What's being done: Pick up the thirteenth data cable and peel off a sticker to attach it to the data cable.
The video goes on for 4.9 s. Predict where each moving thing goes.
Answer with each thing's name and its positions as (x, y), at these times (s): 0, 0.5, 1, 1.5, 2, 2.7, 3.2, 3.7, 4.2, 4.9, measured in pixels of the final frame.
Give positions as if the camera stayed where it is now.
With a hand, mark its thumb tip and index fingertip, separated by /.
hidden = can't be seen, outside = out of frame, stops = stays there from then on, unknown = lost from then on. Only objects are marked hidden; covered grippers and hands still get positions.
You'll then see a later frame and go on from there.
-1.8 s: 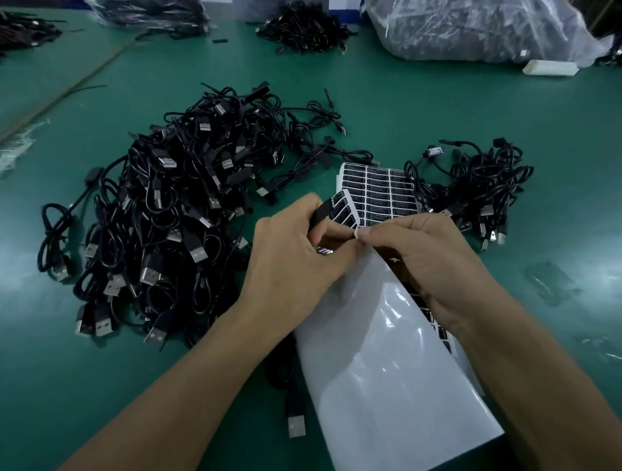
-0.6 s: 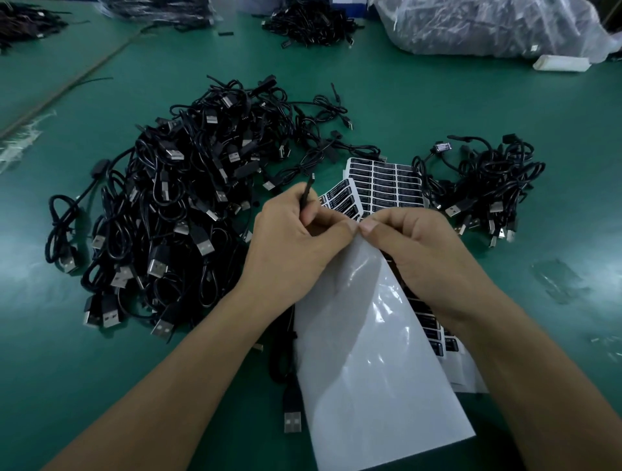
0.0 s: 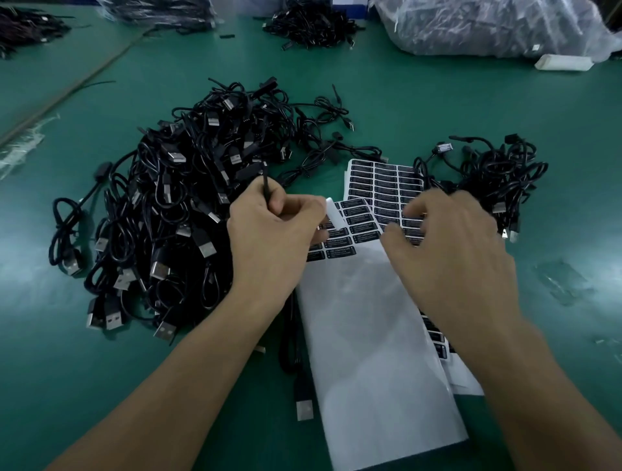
black coiled USB cable: (290, 338) (292, 342) (293, 341) (293, 342) (293, 342) (293, 346) (293, 347) (302, 335) (308, 332) (308, 335)
small black label sticker: (333, 214) (344, 219) (342, 218) (354, 207) (358, 211) (399, 139) (403, 153) (364, 194) (361, 197) (360, 202)
left hand: (316, 204)/(278, 212) (334, 214)/(289, 213) (326, 215)/(290, 215) (349, 223)/(305, 218) (347, 232)/(308, 221) (345, 202)/(358, 227) (358, 221)/(365, 221) (353, 213)/(356, 207) (362, 223)/(362, 212) (361, 227)/(361, 218)
right hand: (388, 221)/(402, 223) (337, 224)/(346, 225) (343, 220)/(345, 221) (358, 209)/(348, 213) (361, 211)/(362, 222) (368, 197)/(391, 149) (377, 191)/(401, 163) (365, 201)/(357, 208) stops

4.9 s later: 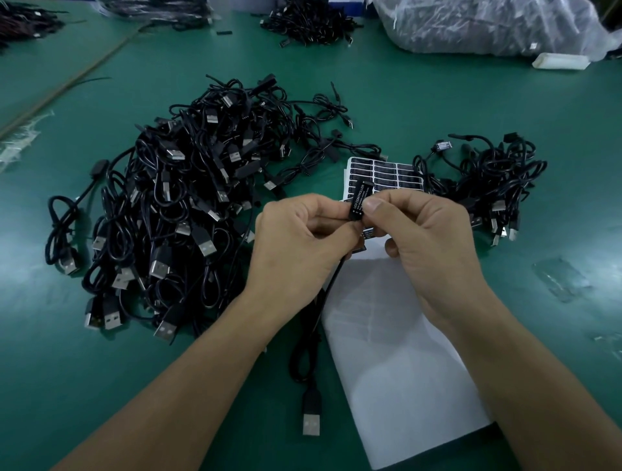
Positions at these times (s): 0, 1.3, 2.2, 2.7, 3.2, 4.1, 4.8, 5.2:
black coiled USB cable: (309, 333) (311, 336) (312, 337) (311, 335) (312, 335) (314, 337) (311, 340) (299, 344)
small black label sticker: (361, 199) (362, 201) (362, 202) (363, 202) (364, 203) (367, 203) (373, 205) (364, 209)
right hand: (364, 201)/(358, 210) (364, 201)/(361, 213) (365, 201)/(360, 213) (365, 200)/(363, 210) (367, 202)/(364, 212) (368, 199)/(369, 208) (366, 204)/(371, 183) (390, 177)/(365, 193)

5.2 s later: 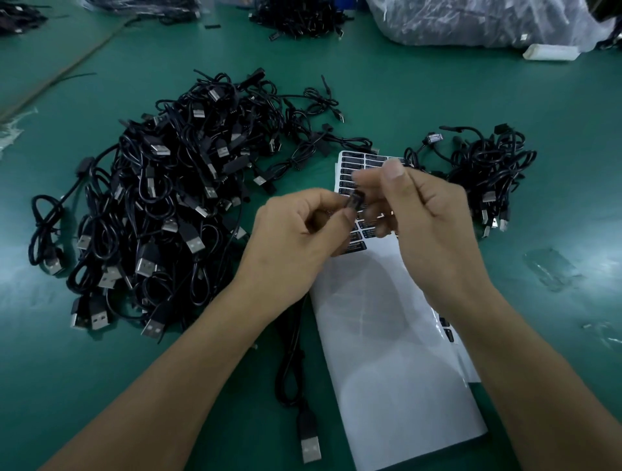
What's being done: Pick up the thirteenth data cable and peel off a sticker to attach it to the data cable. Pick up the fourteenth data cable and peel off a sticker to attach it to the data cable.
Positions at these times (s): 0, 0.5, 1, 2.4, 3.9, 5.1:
black coiled USB cable: (291, 340) (365, 269) (474, 148) hidden hidden hidden
black coiled USB cable: hidden hidden hidden hidden (289, 209) (351, 193)
white sheet of black stickers, partly used: (381, 326) (381, 326) (389, 321) (384, 293) stops
small black label sticker: (354, 202) (263, 171) hidden hidden hidden hidden
left hand: (354, 210)/(360, 215) (235, 129)/(257, 160) (400, 261)/(334, 256) (290, 229)/(278, 246) (272, 196)/(277, 210) (338, 186)/(329, 219)
right hand: (378, 169)/(354, 186) (319, 229)/(319, 228) (497, 106)/(495, 127) (374, 226)/(360, 221) (383, 209)/(374, 189) (378, 238)/(420, 214)

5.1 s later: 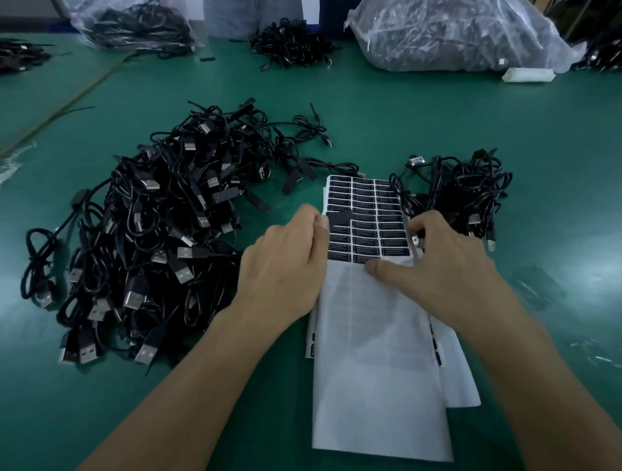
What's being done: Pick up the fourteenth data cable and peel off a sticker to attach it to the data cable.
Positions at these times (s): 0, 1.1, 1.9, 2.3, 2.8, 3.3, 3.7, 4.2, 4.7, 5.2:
black coiled USB cable: (335, 219) (325, 224) (327, 230) (328, 231) (305, 211) (291, 206) (294, 207) (298, 208) (304, 210) (341, 224)
white sheet of black stickers, partly used: (375, 320) (378, 337) (367, 335) (364, 334) (362, 332) (351, 343) stops
small black label sticker: hidden hidden hidden hidden hidden (336, 246) (337, 247) (343, 227) (346, 231) (377, 176)
left hand: (322, 213)/(315, 245) (370, 264)/(324, 244) (366, 262)/(323, 247) (358, 262)/(329, 247) (324, 240)/(296, 244) (322, 240)/(288, 238) (328, 236)/(292, 238) (337, 242)/(298, 235) (339, 243)/(301, 240) (329, 220)/(319, 258)
right hand: (364, 261)/(405, 236) (361, 239)/(376, 218) (356, 238)/(372, 212) (358, 243)/(368, 217) (375, 239)/(394, 214) (333, 260)/(345, 251) (343, 247)/(344, 252) (347, 233)/(342, 241) (347, 234)/(344, 243) (355, 216)/(378, 178)

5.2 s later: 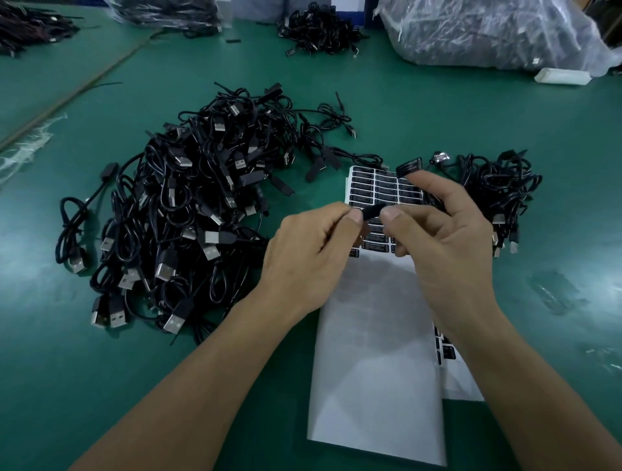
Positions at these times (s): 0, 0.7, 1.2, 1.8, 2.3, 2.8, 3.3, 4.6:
small black label sticker: (409, 167) (422, 175) (381, 204) (372, 209) (370, 210) (372, 209) stops
left hand: (356, 208)/(343, 245) (358, 224)/(369, 213) (355, 224)/(363, 217) (364, 230)/(367, 218) (363, 231)/(367, 216) (362, 231)/(364, 215) (360, 232)/(361, 217) (367, 231)/(369, 219)
right hand: (383, 206)/(410, 169) (398, 201)/(424, 181) (379, 214)/(376, 215) (373, 216)/(369, 218) (373, 217)/(371, 218) (373, 215)/(369, 219) (372, 212)/(369, 219) (377, 212)/(371, 224)

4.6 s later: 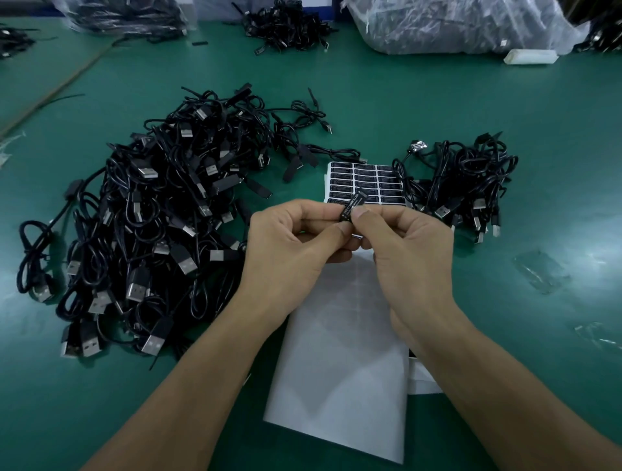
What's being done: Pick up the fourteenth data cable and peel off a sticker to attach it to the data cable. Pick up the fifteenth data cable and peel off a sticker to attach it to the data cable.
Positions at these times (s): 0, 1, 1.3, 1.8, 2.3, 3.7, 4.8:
black coiled USB cable: (346, 216) (345, 217) (345, 215) (353, 208) (345, 204) (317, 224) (364, 201)
small black label sticker: (354, 205) (355, 204) (357, 201) (364, 200) (346, 199) (314, 152) (347, 62)
left hand: (348, 228)/(348, 216) (353, 227)/(354, 217) (353, 225)/(353, 217) (343, 218)/(349, 219) (342, 209)/(360, 213) (299, 153)/(311, 161) (201, 142)/(239, 151)
right hand: (356, 208)/(351, 221) (350, 209)/(353, 214) (349, 206)/(373, 205) (350, 207)/(358, 192) (367, 193)/(350, 182) (286, 293)/(303, 248) (367, 186)/(361, 196)

